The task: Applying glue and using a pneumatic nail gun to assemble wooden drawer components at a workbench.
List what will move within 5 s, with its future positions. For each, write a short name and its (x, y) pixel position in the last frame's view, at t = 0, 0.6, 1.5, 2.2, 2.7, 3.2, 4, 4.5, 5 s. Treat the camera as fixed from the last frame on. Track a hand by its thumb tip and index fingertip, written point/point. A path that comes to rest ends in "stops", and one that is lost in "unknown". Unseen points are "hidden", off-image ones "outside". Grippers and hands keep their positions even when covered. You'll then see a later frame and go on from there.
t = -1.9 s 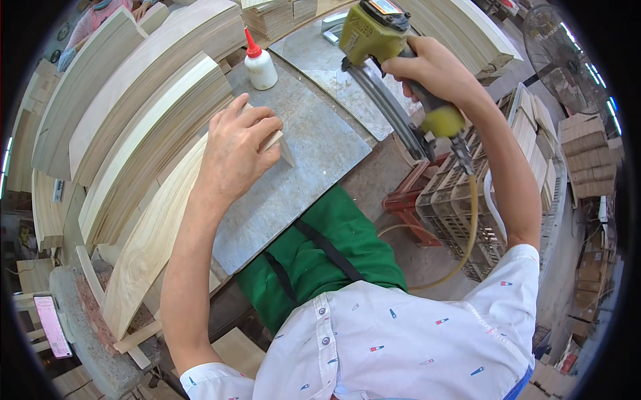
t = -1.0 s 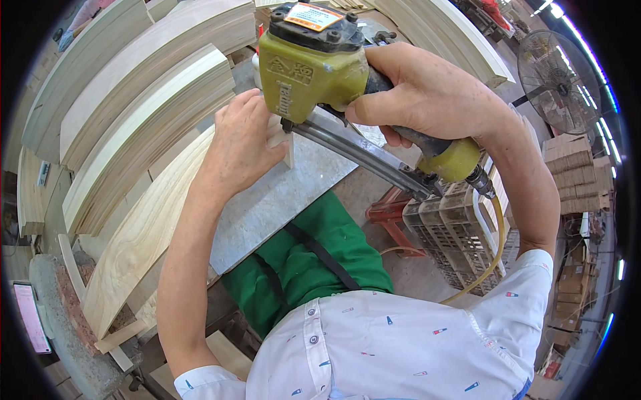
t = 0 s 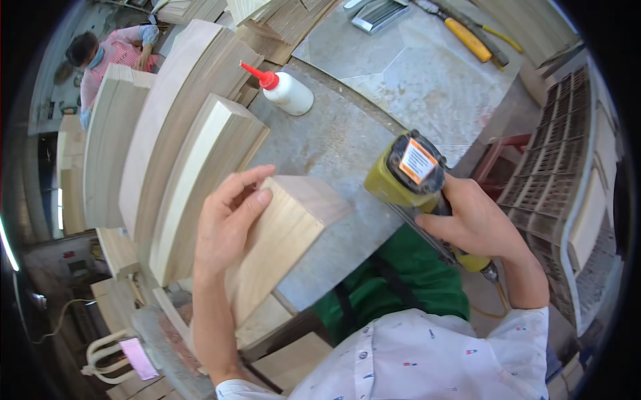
olive-green pneumatic nail gun: (426, 195) (413, 186) (407, 186) (412, 171) (252, 214) (239, 214) (269, 236) (350, 128) (389, 78)
long wooden drawer board: (270, 245) (259, 244) (255, 250) (247, 267) (257, 268) (259, 268) (259, 266) (253, 272) (237, 287)
small pale wooden end panel: (320, 198) (315, 197) (313, 199) (326, 208) (336, 215) (334, 221) (331, 224) (327, 224) (319, 235)
left hand: (268, 195)/(271, 173) (263, 203)/(271, 179) (263, 200)/(266, 180) (274, 180)/(272, 166) (283, 173)/(281, 174) (282, 173)/(278, 173) (280, 172)/(274, 173) (270, 183)/(258, 175) (256, 316)/(260, 295)
right hand: (427, 218)/(425, 190) (422, 219)/(423, 193) (419, 219)/(421, 195) (426, 198)/(434, 175) (281, 209)/(302, 164) (271, 210)/(302, 170) (310, 247)/(333, 202) (366, 130)/(384, 110) (402, 90)/(400, 64)

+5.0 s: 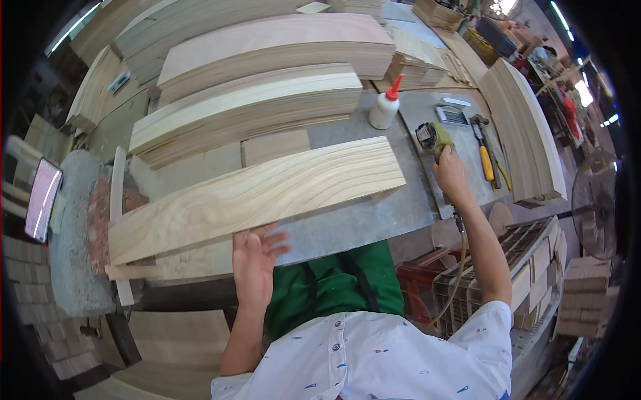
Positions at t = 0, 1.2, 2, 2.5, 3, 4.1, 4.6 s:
olive-green pneumatic nail gun: (439, 152) (438, 169) stops
long wooden drawer board: (255, 198) (162, 119) (240, 177) (253, 192) (287, 182) (280, 177) (331, 175)
small pale wooden end panel: (383, 195) (175, 258) hidden hidden hidden hidden hidden
small brownish wooden end panel: (275, 147) (272, 155) (394, 203) (418, 202) (424, 180) (395, 182) (390, 180)
left hand: (256, 237)/(266, 222) (123, 91)/(147, 96) (238, 151)/(226, 165) (243, 168)/(233, 175) (208, 181)/(196, 189) (208, 176)/(200, 183) (367, 201)/(392, 171)
right hand: (437, 164)/(446, 150) (291, 171)/(274, 137) (405, 224)/(408, 179) (419, 226)/(424, 189) (400, 218)/(401, 163) (378, 208)/(372, 154) (374, 209)/(371, 156)

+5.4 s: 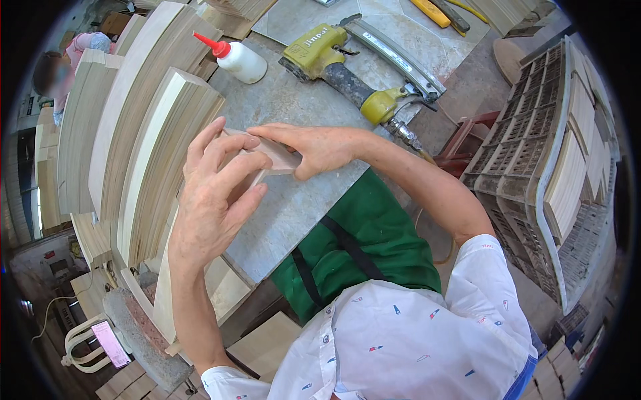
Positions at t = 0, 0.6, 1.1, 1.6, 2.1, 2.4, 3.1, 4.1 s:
olive-green pneumatic nail gun: (351, 72) (351, 72) (360, 43) (349, 7) (283, 108) (266, 116) (239, 56) (318, 65)
long wooden drawer board: (180, 235) (189, 262) (197, 250) (176, 272) (179, 266) (173, 269) (173, 269) (209, 204)
small brownish wooden end panel: (272, 153) (281, 171) (290, 164) (270, 164) (279, 174) (272, 178) (258, 164) (269, 156)
left hand: (256, 192)/(261, 168) (283, 162)/(291, 147) (295, 147)/(307, 128) (265, 175)/(273, 152) (269, 176)/(266, 134) (264, 178)/(255, 134) (256, 171)/(206, 113) (220, 170)/(225, 140)
right hand: (299, 175)/(247, 129) (337, 87)/(310, 44) (352, 61)/(355, 27) (327, 45)/(362, 30) (295, 183)/(319, 126) (275, 186)/(305, 131) (238, 100)/(267, 65) (375, 92)/(374, 76)

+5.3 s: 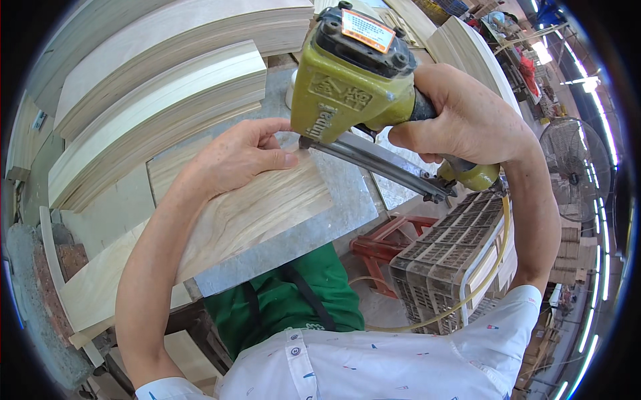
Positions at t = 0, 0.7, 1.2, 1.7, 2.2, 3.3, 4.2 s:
olive-green pneumatic nail gun: (376, 105) (390, 130) (435, 124) (403, 127) (388, 169) stops
white glue bottle with red nozzle: (292, 92) (292, 92) (292, 92) (292, 92) (292, 92) (292, 92) (352, 50)
long wooden drawer board: (205, 228) (210, 228) (207, 226) (175, 224) (214, 188) (219, 229) (216, 221)
small pale wooden end panel: hidden hidden hidden hidden (85, 296) (91, 297) (106, 284)
small brownish wooden end panel: hidden hidden hidden (311, 235) (404, 221) (337, 174) (367, 161)
left hand: (296, 161)/(295, 131) (298, 161)/(301, 133) (294, 161)/(293, 132) (173, 272)/(169, 244) (174, 208)/(184, 169) (212, 267)/(201, 232) (245, 249)/(229, 211)
right hand: (402, 134)/(394, 119) (417, 167)/(409, 144) (437, 146)/(437, 132) (402, 139)/(405, 127) (368, 181)/(375, 145) (370, 137)/(364, 113) (403, 57)/(379, 14)

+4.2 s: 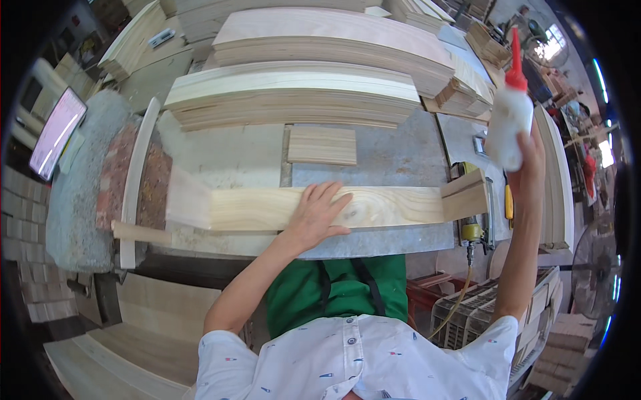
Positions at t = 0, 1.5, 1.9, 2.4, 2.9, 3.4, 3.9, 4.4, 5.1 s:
white glue bottle with red nozzle: (509, 120) (184, 154) (181, 160) (184, 144) (190, 116) (412, 84) (546, 183) (540, 176) (546, 209)
small pale wooden end panel: (188, 200) (198, 190) (195, 191) (195, 191) (193, 195) stops
left hand: (345, 233)/(350, 195) (207, 214)/(196, 201) (205, 214)/(193, 199) (207, 215)/(193, 200) (205, 216)/(197, 207) (196, 250)/(171, 240) (452, 230)/(456, 170) (465, 220)/(465, 158) (466, 219)/(466, 159)
right hand: (521, 131)/(509, 100) (203, 162)/(218, 105) (193, 173)/(208, 114) (195, 155)/(207, 104) (190, 126)/(208, 80) (417, 89)/(412, 67) (547, 181)/(549, 174) (535, 173)/(541, 166) (544, 209)/(548, 201)

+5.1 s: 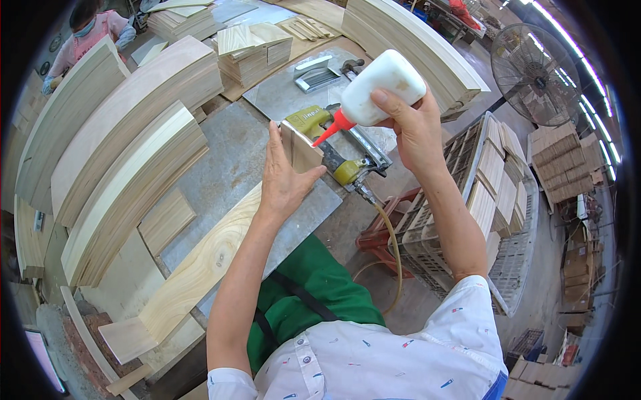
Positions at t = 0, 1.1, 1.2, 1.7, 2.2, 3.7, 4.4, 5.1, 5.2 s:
white glue bottle with red nozzle: (381, 90) (225, 122) (227, 121) (195, 138) stops
long wooden drawer board: (205, 265) (205, 265) (205, 265) (220, 252) (215, 253) (199, 271) (198, 277) stops
small pale wooden end panel: (127, 339) (127, 339) (127, 339) (127, 339) (115, 349) (110, 364) (106, 365) (116, 359) (116, 358)
small brownish wooden end panel: (301, 152) (305, 162) (305, 162) (312, 148) (317, 140) (290, 148) (285, 150) (244, 183) (245, 181)
left hand: (322, 170)/(269, 122) (227, 352)/(214, 343) (215, 353)/(203, 344) (172, 312)/(156, 302) (155, 320)/(142, 314) (135, 321)/(126, 319) (133, 345)/(127, 340) (133, 341)/(124, 333) (133, 340)/(124, 333)
right hand: (377, 92)/(387, 75) (234, 113)/(235, 110) (238, 111)/(239, 110) (362, 81)/(353, 64) (311, 167)/(313, 164) (282, 178)/(281, 174) (283, 177)/(281, 170) (299, 116)/(283, 85) (281, 114)/(265, 82)

